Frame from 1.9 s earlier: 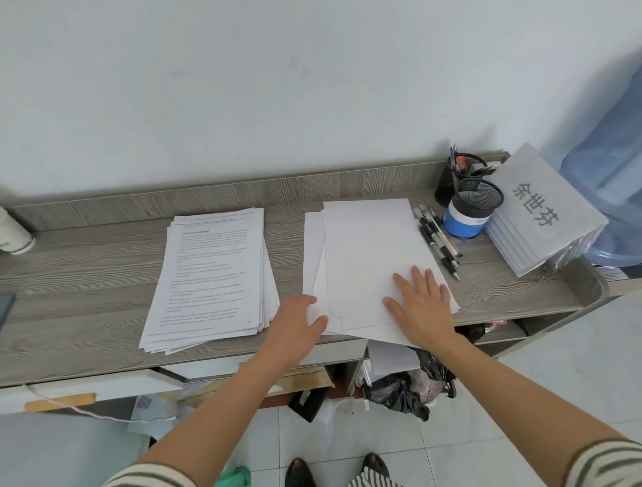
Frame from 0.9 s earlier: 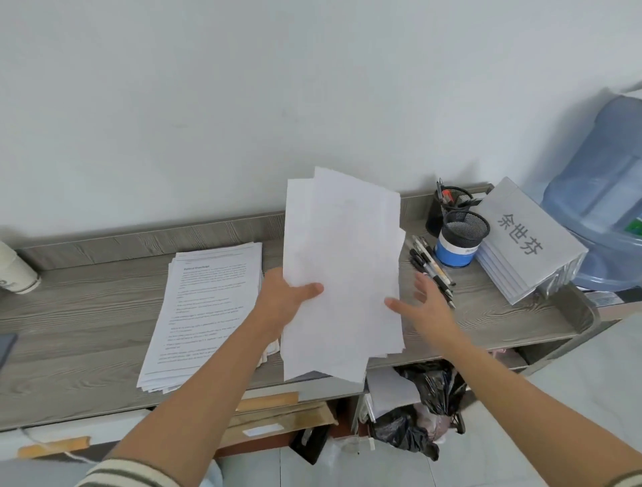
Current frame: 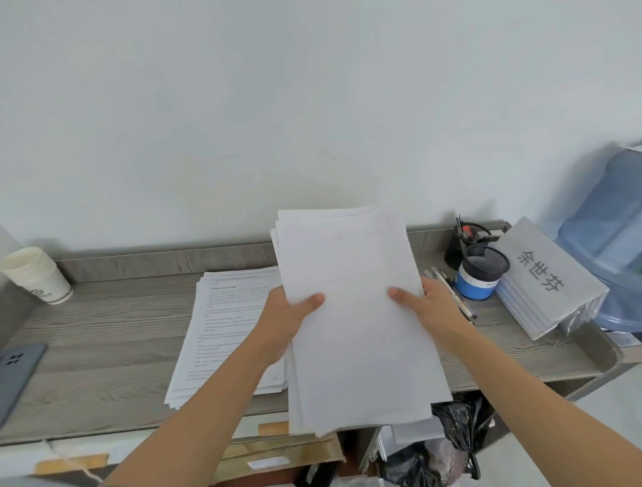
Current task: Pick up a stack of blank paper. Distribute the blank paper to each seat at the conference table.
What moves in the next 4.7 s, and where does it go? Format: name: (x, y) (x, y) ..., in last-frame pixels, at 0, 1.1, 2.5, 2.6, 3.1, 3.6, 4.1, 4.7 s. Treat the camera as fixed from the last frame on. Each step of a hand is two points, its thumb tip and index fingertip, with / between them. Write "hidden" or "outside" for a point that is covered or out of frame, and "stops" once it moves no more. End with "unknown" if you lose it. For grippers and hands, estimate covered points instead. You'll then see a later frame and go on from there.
stack of blank white paper: (356, 319) outside hidden hidden hidden hidden hidden hidden
left hand: (324, 298)/(324, 286) outside unknown
right hand: (391, 290)/(389, 290) outside unknown

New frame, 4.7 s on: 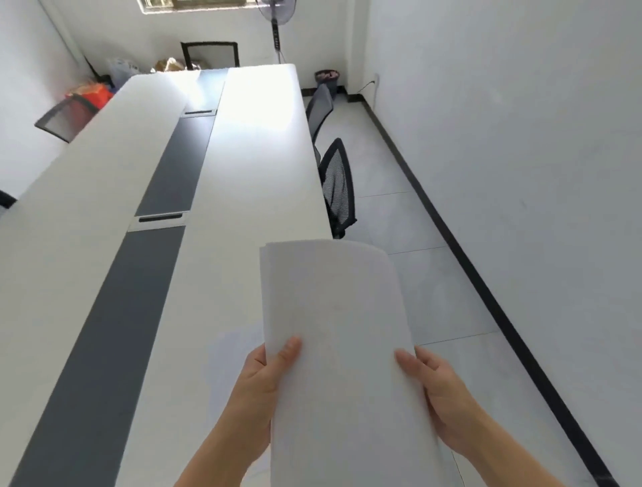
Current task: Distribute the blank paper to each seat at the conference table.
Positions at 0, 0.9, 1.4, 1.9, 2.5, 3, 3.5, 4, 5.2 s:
stack of blank white paper: (346, 367) (492, 222) (456, 141) (414, 110) (319, 128) (302, 141) (300, 108) (331, 81) (293, 66)
white paper sheet: hidden hidden hidden (418, 114) (329, 147) (285, 171) (276, 167) stops
left hand: (308, 339)/(316, 343) (456, 212)/(456, 221) (426, 133)/(425, 148) (396, 101)/(392, 113) (307, 123)/(311, 126) (284, 140)/(285, 143) (286, 103)/(289, 107) (319, 70)/(319, 81) (286, 60)/(288, 66)
right hand: (393, 352)/(377, 357) (531, 212)/(527, 206) (489, 129)/(483, 133) (436, 91)/(434, 111) (336, 127)/(336, 130) (296, 150)/(291, 155) (303, 128)/(304, 135) (338, 79)/(338, 83) (303, 63)/(307, 67)

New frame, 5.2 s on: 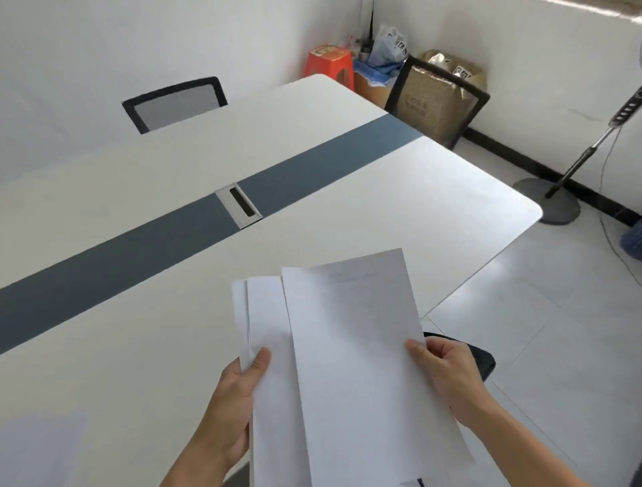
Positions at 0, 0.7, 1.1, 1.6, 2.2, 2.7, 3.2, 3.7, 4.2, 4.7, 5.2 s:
stack of blank white paper: (276, 382) (344, 385) (387, 349) (515, 320) outside outside (610, 99) (572, 78) (502, 79) (483, 91) (491, 70)
white paper sheet: (366, 372) (381, 277) (386, 280) (384, 276) (382, 271) stops
white paper sheet: hidden hidden hidden hidden hidden outside (613, 134) (548, 105) (468, 92) (390, 118) (361, 134)
left hand: (269, 348)/(289, 348) (306, 377)/(295, 372) (350, 339)/(342, 332) (478, 299)/(473, 298) outside outside (621, 86)/(613, 94) (580, 56)/(547, 81) (491, 68)/(484, 78) (480, 87)/(473, 95) (496, 68)/(491, 73)
right hand: (407, 341)/(405, 361) (422, 266)/(419, 270) (421, 260)/(423, 251) (560, 308)/(537, 319) outside outside outside (590, 72)/(585, 78) (489, 66)/(493, 70) (403, 87)/(401, 92) (374, 101)/(369, 106)

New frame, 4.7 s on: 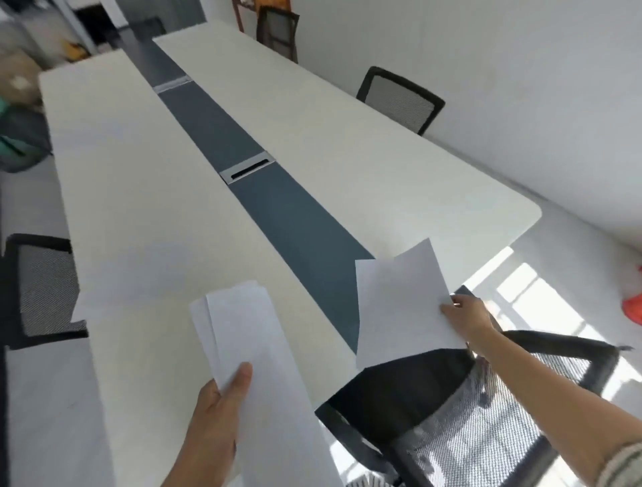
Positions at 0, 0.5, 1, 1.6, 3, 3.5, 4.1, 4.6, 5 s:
stack of blank white paper: (263, 387) (324, 423) (407, 409) outside hidden hidden hidden hidden hidden
white paper sheet: (403, 306) (392, 276) (380, 269) stops
creased white paper sheet: hidden hidden hidden hidden outside (575, 72) (437, 62) (348, 94) (334, 107)
white paper sheet: hidden hidden hidden hidden outside (622, 12) outside (412, 35) (410, 35)
left hand: (251, 364)/(261, 363) (292, 417)/(298, 410) (390, 400)/(398, 385) outside (621, 105)/(625, 108) (548, 91)/(552, 92) (438, 68)/(440, 71) (409, 76)/(410, 76) (415, 71)/(416, 72)
right hand: (445, 308)/(439, 307) (427, 272)/(430, 272) (452, 323)/(439, 323) outside outside (578, 67)/(586, 73) (444, 47)/(450, 50) (348, 78)/(352, 80) (336, 90)/(331, 92)

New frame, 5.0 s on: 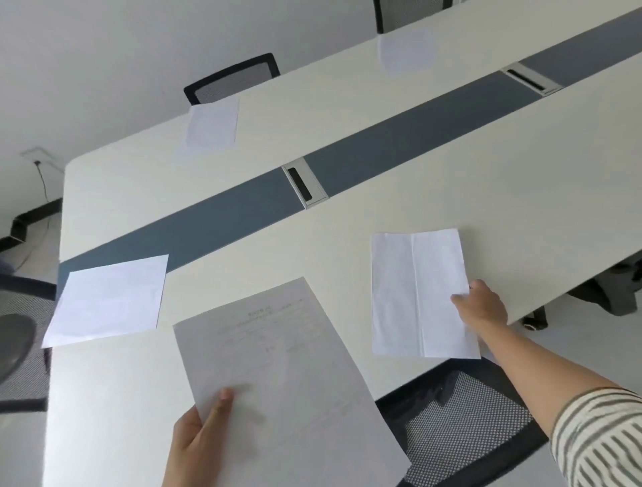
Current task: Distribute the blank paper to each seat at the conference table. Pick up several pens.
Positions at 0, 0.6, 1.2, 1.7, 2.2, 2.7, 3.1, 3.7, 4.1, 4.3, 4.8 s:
creased white paper sheet: (421, 294) (516, 237) (516, 237) (516, 237) (516, 237) (516, 237) (516, 237) hidden hidden hidden hidden
white paper sheet: (286, 392) (457, 422) outside outside outside outside outside outside outside outside hidden
left hand: (229, 387)/(246, 400) (417, 389)/(438, 409) outside outside outside outside outside outside outside outside outside
right hand: (458, 297)/(471, 293) (564, 460)/(531, 460) outside outside outside outside outside outside outside outside outside

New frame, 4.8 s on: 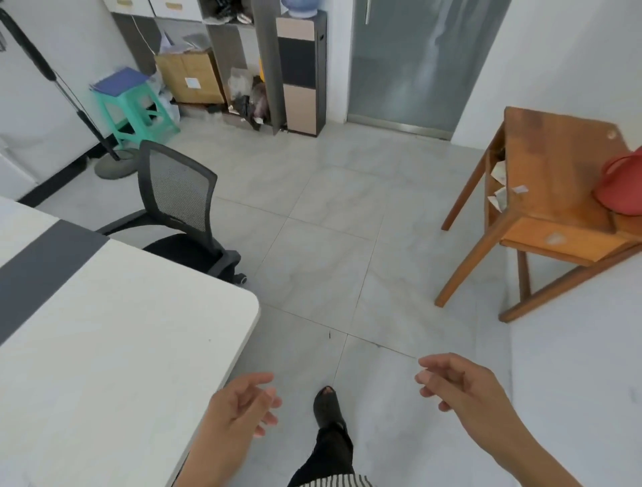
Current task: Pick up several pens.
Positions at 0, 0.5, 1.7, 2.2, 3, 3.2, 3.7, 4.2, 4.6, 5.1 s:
left hand: (268, 395)/(274, 385) (293, 182)/(299, 177) (211, 36)/(212, 34) (186, 9)/(186, 10) outside outside outside outside outside outside
right hand: (422, 377)/(418, 369) (396, 189)/(393, 183) (267, 31)/(265, 29) (226, 1)/outside outside outside outside outside outside outside

